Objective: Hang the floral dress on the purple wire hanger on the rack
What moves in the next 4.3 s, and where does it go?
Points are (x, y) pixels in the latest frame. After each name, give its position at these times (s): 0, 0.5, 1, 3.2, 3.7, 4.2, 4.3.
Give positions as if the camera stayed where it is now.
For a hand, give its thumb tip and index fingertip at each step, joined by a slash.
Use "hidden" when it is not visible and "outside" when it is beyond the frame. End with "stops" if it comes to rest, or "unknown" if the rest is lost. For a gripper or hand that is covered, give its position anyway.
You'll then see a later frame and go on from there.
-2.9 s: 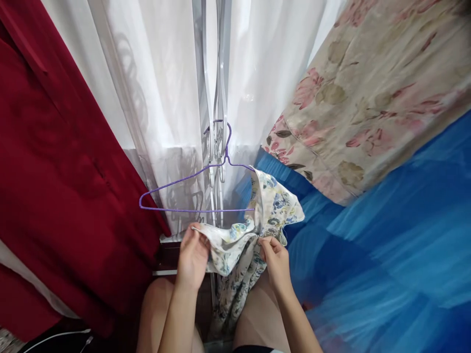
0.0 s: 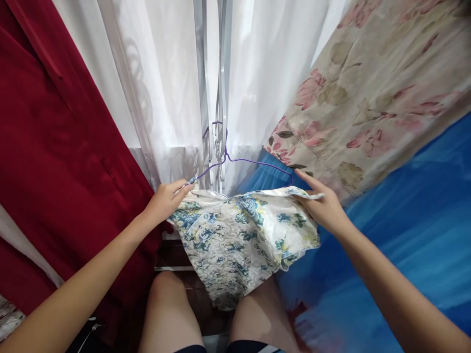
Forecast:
white and blue floral dress: (235, 240) (239, 240) (229, 233) (197, 242) (195, 233) (196, 233) (200, 236)
left hand: (191, 190)/(187, 198) (171, 190)/(176, 190) (156, 204)/(164, 211) unknown

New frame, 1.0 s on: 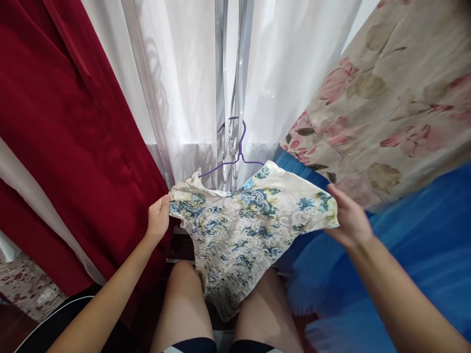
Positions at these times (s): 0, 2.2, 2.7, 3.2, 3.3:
white and blue floral dress: (239, 230) (206, 237) (205, 228) (205, 229) (210, 231)
right hand: (324, 184)/(299, 193) (237, 273)/(236, 261) (222, 251)/(224, 260) (224, 258)/(229, 272) (223, 262)/(229, 275)

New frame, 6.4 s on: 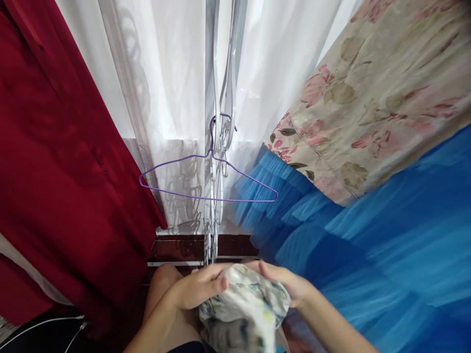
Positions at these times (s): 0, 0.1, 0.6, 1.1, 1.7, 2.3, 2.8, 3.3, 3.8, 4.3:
white and blue floral dress: (243, 306) (251, 303) (233, 245) (212, 222) (217, 235) (184, 252) (146, 272) (206, 229) (201, 226) (207, 224)
purple wire hanger: (210, 171) (210, 171) (210, 171) (210, 171) (210, 171) (209, 183) (208, 194) (231, 152) (233, 159) (233, 159)
left hand: (232, 280)/(243, 286) (229, 306)/(230, 300) (207, 249)/(196, 259) (144, 191)/(146, 186) (163, 177)/(163, 172) unknown
right hand: (257, 260)/(244, 294) (281, 309)/(269, 303) (273, 171)/(272, 177) (251, 178)/(243, 177) (282, 196)/(273, 202) (242, 322)/(215, 227) (234, 240)/(246, 194) (266, 199)/(265, 158) (214, 253)/(200, 252) (214, 241)/(213, 250)

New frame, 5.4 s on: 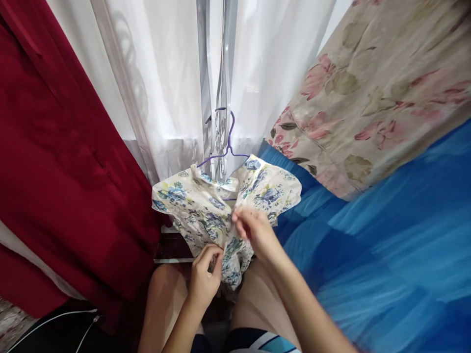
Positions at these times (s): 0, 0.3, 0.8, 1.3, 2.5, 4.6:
white and blue floral dress: (223, 218) (220, 219) (224, 222) (221, 208) (237, 303) (229, 234)
left hand: (221, 257)/(225, 258) (217, 257)/(220, 259) (230, 178)/(233, 183) (140, 166)/(142, 167) (234, 273)/(236, 250) (178, 163)/(174, 174)
right hand: (235, 208)/(231, 220) (235, 167)/(229, 177) (232, 187)/(229, 200) (228, 213)/(234, 230) (252, 294)/(232, 304) (275, 178)/(257, 191)

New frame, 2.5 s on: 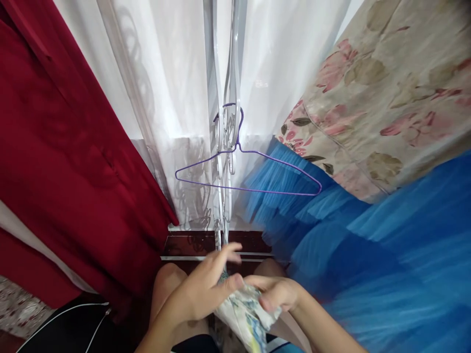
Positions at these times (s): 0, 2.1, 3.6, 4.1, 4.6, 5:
white and blue floral dress: (247, 314) (237, 239) hidden hidden (199, 240) (210, 233)
purple wire hanger: (243, 165) (243, 165) hidden hidden (216, 166) (216, 166)
left hand: (242, 281)/(244, 256) (184, 164)/(179, 175) unknown
right hand: (262, 306)/(241, 313) (287, 180)/(267, 193) unknown

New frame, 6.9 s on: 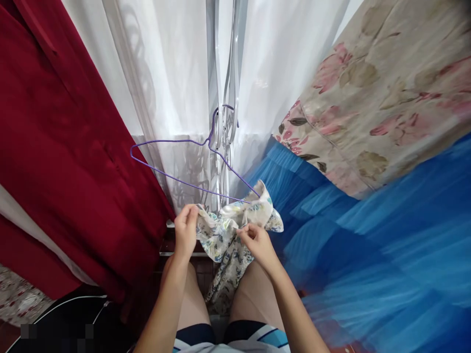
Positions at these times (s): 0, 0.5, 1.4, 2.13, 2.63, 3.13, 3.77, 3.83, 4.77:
white and blue floral dress: (232, 237) (242, 286) (221, 217) (225, 228) (230, 218) (135, 277) (154, 272) (157, 273) (217, 219)
purple wire hanger: (205, 160) (205, 160) (205, 160) (205, 160) (193, 139) (157, 185) (181, 199) (183, 200) (243, 143)
left hand: (197, 209)/(201, 210) (243, 263)/(248, 243) (156, 185)/(161, 184) (185, 165)/(186, 162) (199, 145)/(189, 151) (183, 139)/(186, 162) (204, 158)/(220, 188) (202, 157)/(218, 188) unknown
right hand: (237, 229)/(241, 235) (246, 256)/(242, 254) (247, 170)/(244, 167) (301, 193)/(292, 207) (313, 148)/(294, 175) (227, 228)/(224, 182) (250, 242)/(242, 200) (252, 242)/(244, 203) (276, 194)/(280, 142)

